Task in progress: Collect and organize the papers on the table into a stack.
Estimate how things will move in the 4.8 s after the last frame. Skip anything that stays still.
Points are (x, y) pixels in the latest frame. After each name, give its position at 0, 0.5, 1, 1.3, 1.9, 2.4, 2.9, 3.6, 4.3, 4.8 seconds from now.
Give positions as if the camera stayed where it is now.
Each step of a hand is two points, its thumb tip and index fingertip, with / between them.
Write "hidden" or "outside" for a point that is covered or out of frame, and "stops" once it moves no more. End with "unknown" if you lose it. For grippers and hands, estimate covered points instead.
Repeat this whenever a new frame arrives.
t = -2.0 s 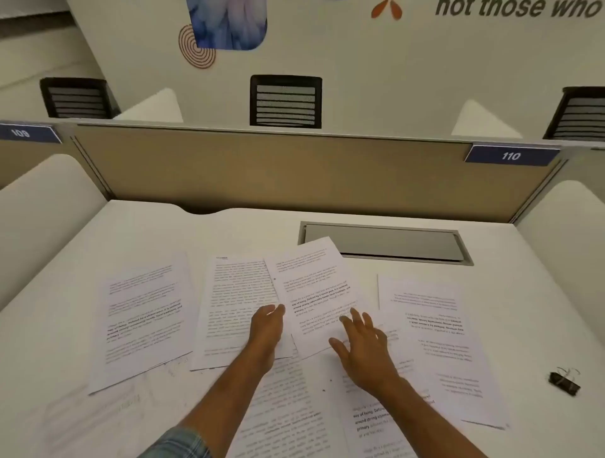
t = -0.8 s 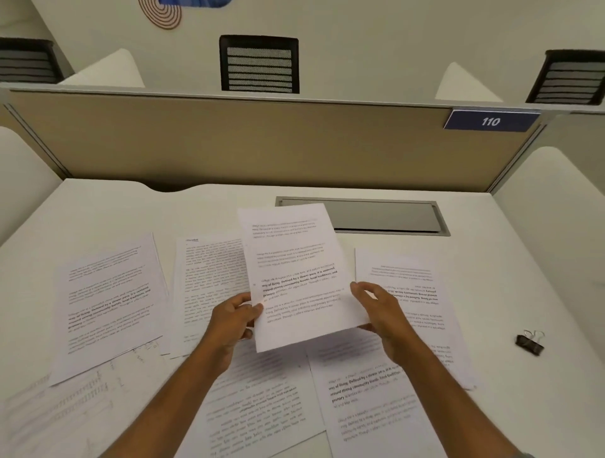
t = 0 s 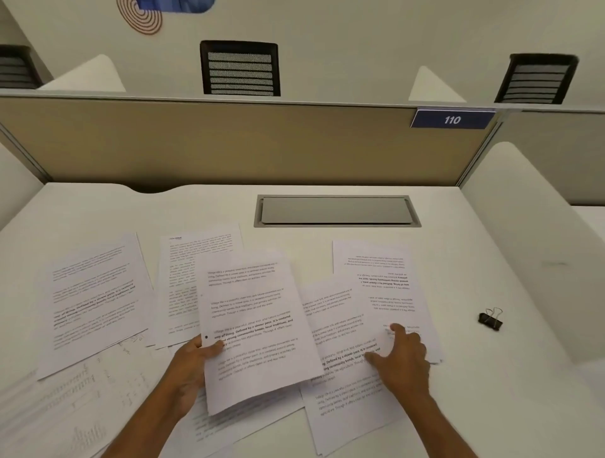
printed sheet with bold lines: (255, 328) (241, 335) (260, 344) (269, 348) (210, 328) (234, 340) (269, 329) (264, 331) (248, 323) (251, 323)
printed sheet with bold lines: (348, 361) (350, 345) (323, 349) hidden hidden hidden hidden hidden hidden hidden
densely printed sheet: hidden hidden (351, 320) (351, 320) (342, 366) (349, 314) (331, 306) (327, 304) (313, 290) (319, 290)
left hand: (223, 346)/(223, 332) (209, 360)/(214, 346) (227, 365)/(231, 351) (235, 362)/(238, 344) (182, 356)/(187, 339) (204, 368)/(212, 349) (238, 349)/(242, 334) (242, 339)/(241, 326) (227, 342)/(231, 327) (233, 341)/(237, 324)
right hand: (365, 354)/(391, 329) (392, 335)/(388, 332) (339, 337)/(337, 332) (323, 335)/(323, 334) (361, 362)/(381, 334) (388, 320)/(388, 310) (343, 334)/(343, 326) (394, 328)/(431, 316) (399, 333)/(431, 324) (400, 333)/(432, 326)

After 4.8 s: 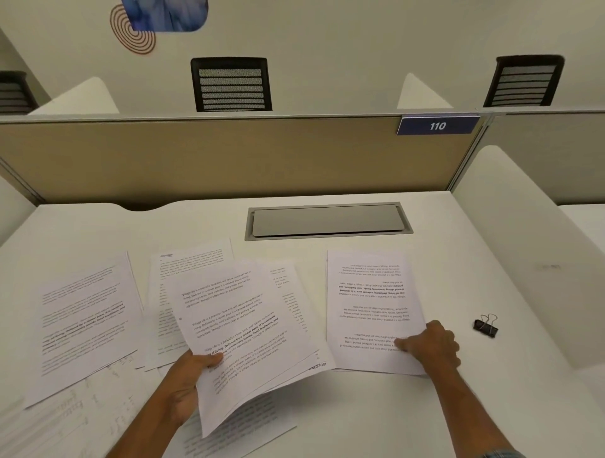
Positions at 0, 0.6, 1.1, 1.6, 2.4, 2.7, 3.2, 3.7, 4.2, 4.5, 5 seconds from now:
printed sheet with bold lines: (241, 340) (243, 338) (253, 331) (221, 350) (66, 331) (60, 330) (55, 330) (68, 336) (75, 335) (79, 347) (95, 354)
densely printed sheet: (295, 310) (303, 309) (313, 312) (229, 345) hidden hidden hidden hidden hidden hidden hidden
printed sheet with bold lines: (375, 312) (375, 312) (357, 311) (283, 333) hidden hidden hidden hidden hidden hidden hidden
densely printed sheet: (168, 288) (168, 288) (168, 288) (168, 288) (168, 288) (168, 288) (158, 300) (140, 284) hidden hidden hidden
blank white sheet: hidden hidden hidden hidden hidden hidden hidden hidden (163, 283) (163, 283) (172, 296)
left hand: (223, 359)/(226, 342) (226, 358)/(230, 339) (233, 356)/(236, 335) (203, 370)/(200, 349) (45, 355)/(60, 334) (46, 350)/(58, 332) (47, 355)/(53, 339) (52, 363)/(67, 345) (55, 364)/(78, 346) (49, 364)/(63, 345) (64, 372)/(72, 359)
right hand: (393, 344)/(426, 335) (410, 338)/(412, 336) (384, 336)/(384, 326) (301, 351)/(301, 347) (220, 325)/(240, 314) (215, 329)/(248, 307) (219, 330)/(242, 312) (221, 313)/(221, 306) (160, 336)/(164, 330) (191, 309)/(206, 307) (205, 303)/(237, 281)

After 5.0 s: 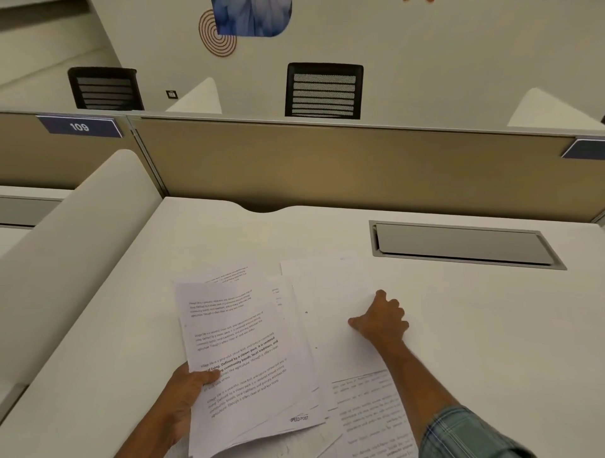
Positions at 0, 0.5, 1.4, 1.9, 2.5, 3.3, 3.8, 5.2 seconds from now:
printed sheet with bold lines: (244, 359) (190, 340) (281, 357) (281, 364) (283, 370) (325, 401) (312, 429) (134, 357)
blank white sheet: (333, 312) (341, 312) (376, 336) hidden hidden hidden hidden hidden
densely printed sheet: (373, 415) (373, 415) (373, 415) (373, 415) (382, 418) (414, 359) hidden hidden
printed sheet with bold lines: (228, 319) (228, 319) (228, 319) (228, 319) (228, 319) (228, 319) (228, 319) (239, 308)
left hand: (222, 375)/(221, 361) (187, 375)/(195, 363) (262, 379)/(255, 351) (267, 392)/(261, 358) (266, 404)/(262, 372) (309, 445)/(304, 402) outside/(289, 419) (118, 389)/(130, 361)
right hand: (349, 321)/(378, 301) (382, 304)/(381, 302) (363, 336)/(363, 332) (395, 359)/(400, 354) (421, 435)/(447, 390) (449, 403)/(440, 386) (405, 412)/(392, 403) (258, 358)/(291, 333)

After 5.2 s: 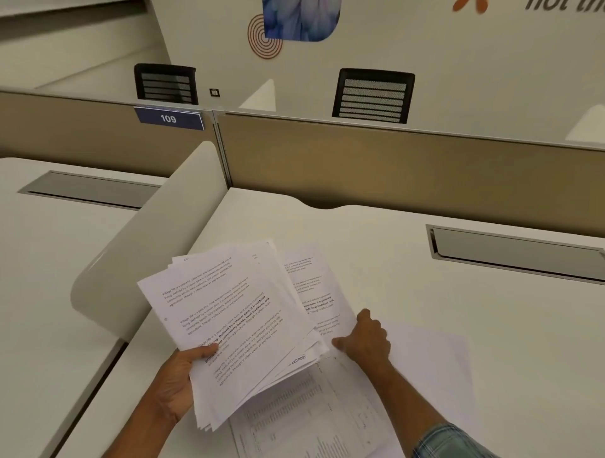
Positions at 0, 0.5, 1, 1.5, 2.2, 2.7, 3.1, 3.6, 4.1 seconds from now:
printed sheet with bold lines: (227, 326) (230, 333) (249, 337) (247, 342) (238, 337) (221, 333) (218, 339) (235, 342) (264, 343)
printed sheet with bold lines: (314, 293) (322, 290) (350, 302) (350, 307) (344, 307) (344, 303) (348, 304) (361, 323) (364, 311)
left hand: (218, 352)/(221, 329) (221, 360)/(224, 337) (243, 364)/(245, 340) (240, 368)/(245, 344) (234, 361)/(238, 337) (223, 359)/(231, 341) (218, 369)/(225, 346) (233, 372)/(242, 350) (258, 373)/(269, 360)
right hand: (330, 341)/(358, 322) (358, 317)/(352, 313) (389, 328)/(389, 313) (391, 343)/(396, 338) (347, 366)/(362, 332) (365, 369)/(363, 358) (386, 356)/(378, 347) (422, 362)/(433, 350) (387, 362)/(390, 349)

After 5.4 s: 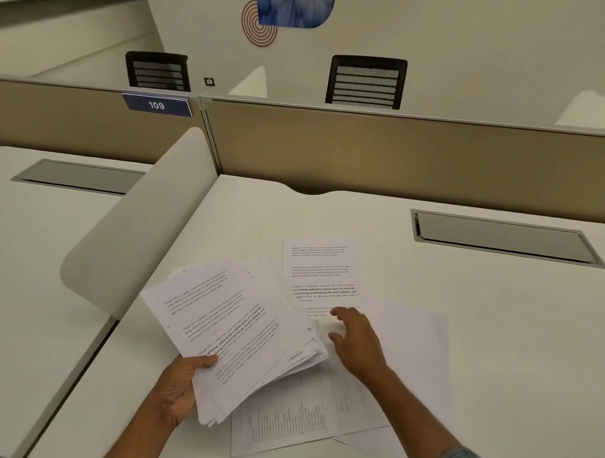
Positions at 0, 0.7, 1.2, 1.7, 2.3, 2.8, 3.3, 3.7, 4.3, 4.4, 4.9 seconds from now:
printed sheet with bold lines: (225, 335) (230, 337) (218, 335) (210, 329) (234, 333) (292, 343) (284, 343) (291, 344) (250, 316) (241, 310) (229, 299)
printed form with table: (302, 397) (305, 387) (310, 381) (332, 364) (366, 347) (393, 312) (367, 309) (360, 290) hidden hidden hidden
printed sheet with bold lines: (321, 279) (321, 279) (321, 279) (321, 279) (321, 279) (321, 279) (321, 279) (321, 279) (321, 279) (321, 279) (335, 272)
left hand: (219, 362)/(222, 343) (225, 364)/(226, 347) (220, 364)/(222, 345) (215, 358)/(216, 339) (236, 362)/(234, 341) (276, 371)/(281, 347) (272, 373)/(269, 346) (271, 374)/(267, 344) (241, 339)/(240, 315) (235, 337)/(234, 312) (228, 327)/(229, 306)
right hand: (329, 333)/(333, 310) (328, 352)/(331, 315) (332, 345)/(332, 324) (347, 332)/(343, 318) (371, 325)/(370, 318) (375, 343)/(362, 337) (366, 326)/(349, 327) (337, 345)/(330, 331) (355, 305)/(379, 293) (347, 310)/(378, 293) (349, 315)/(364, 303)

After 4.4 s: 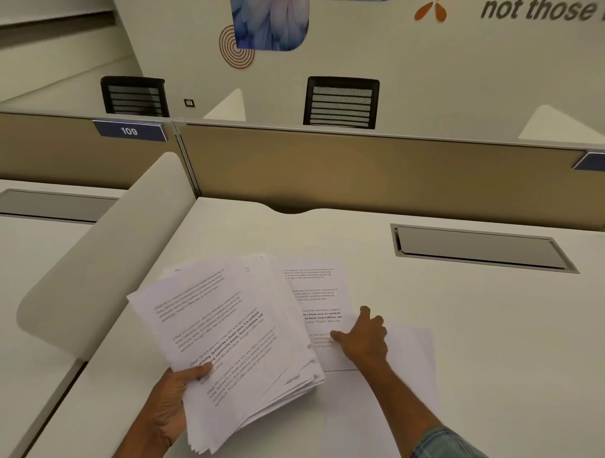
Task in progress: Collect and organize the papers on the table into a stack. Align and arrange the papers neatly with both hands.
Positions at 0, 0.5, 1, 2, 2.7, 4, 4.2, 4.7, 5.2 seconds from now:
printed sheet with bold lines: (219, 342) (206, 331) (228, 336) (267, 334) (263, 335) (411, 361) (412, 349) (422, 342) (455, 342)
printed sheet with bold lines: (317, 307) (314, 307) (326, 298) hidden hidden hidden hidden hidden hidden
blank white sheet: (380, 397) (380, 397) (380, 397) (380, 397) (420, 441) hidden hidden hidden hidden
left hand: (213, 372)/(212, 345) (205, 362)/(206, 339) (220, 367)/(226, 345) (266, 373)/(261, 342) (264, 375)/(262, 345) (392, 389)/(381, 352) (389, 377)/(380, 342) (404, 360)/(393, 326) (435, 354)/(418, 325)
right hand: (331, 333)/(361, 313) (333, 338)/(348, 324) (349, 337)/(347, 325) (403, 410)/(445, 383) (410, 412)/(425, 397) (512, 342)/(474, 351) (488, 371)/(474, 350) (464, 355)/(461, 331) (494, 344)/(495, 330)

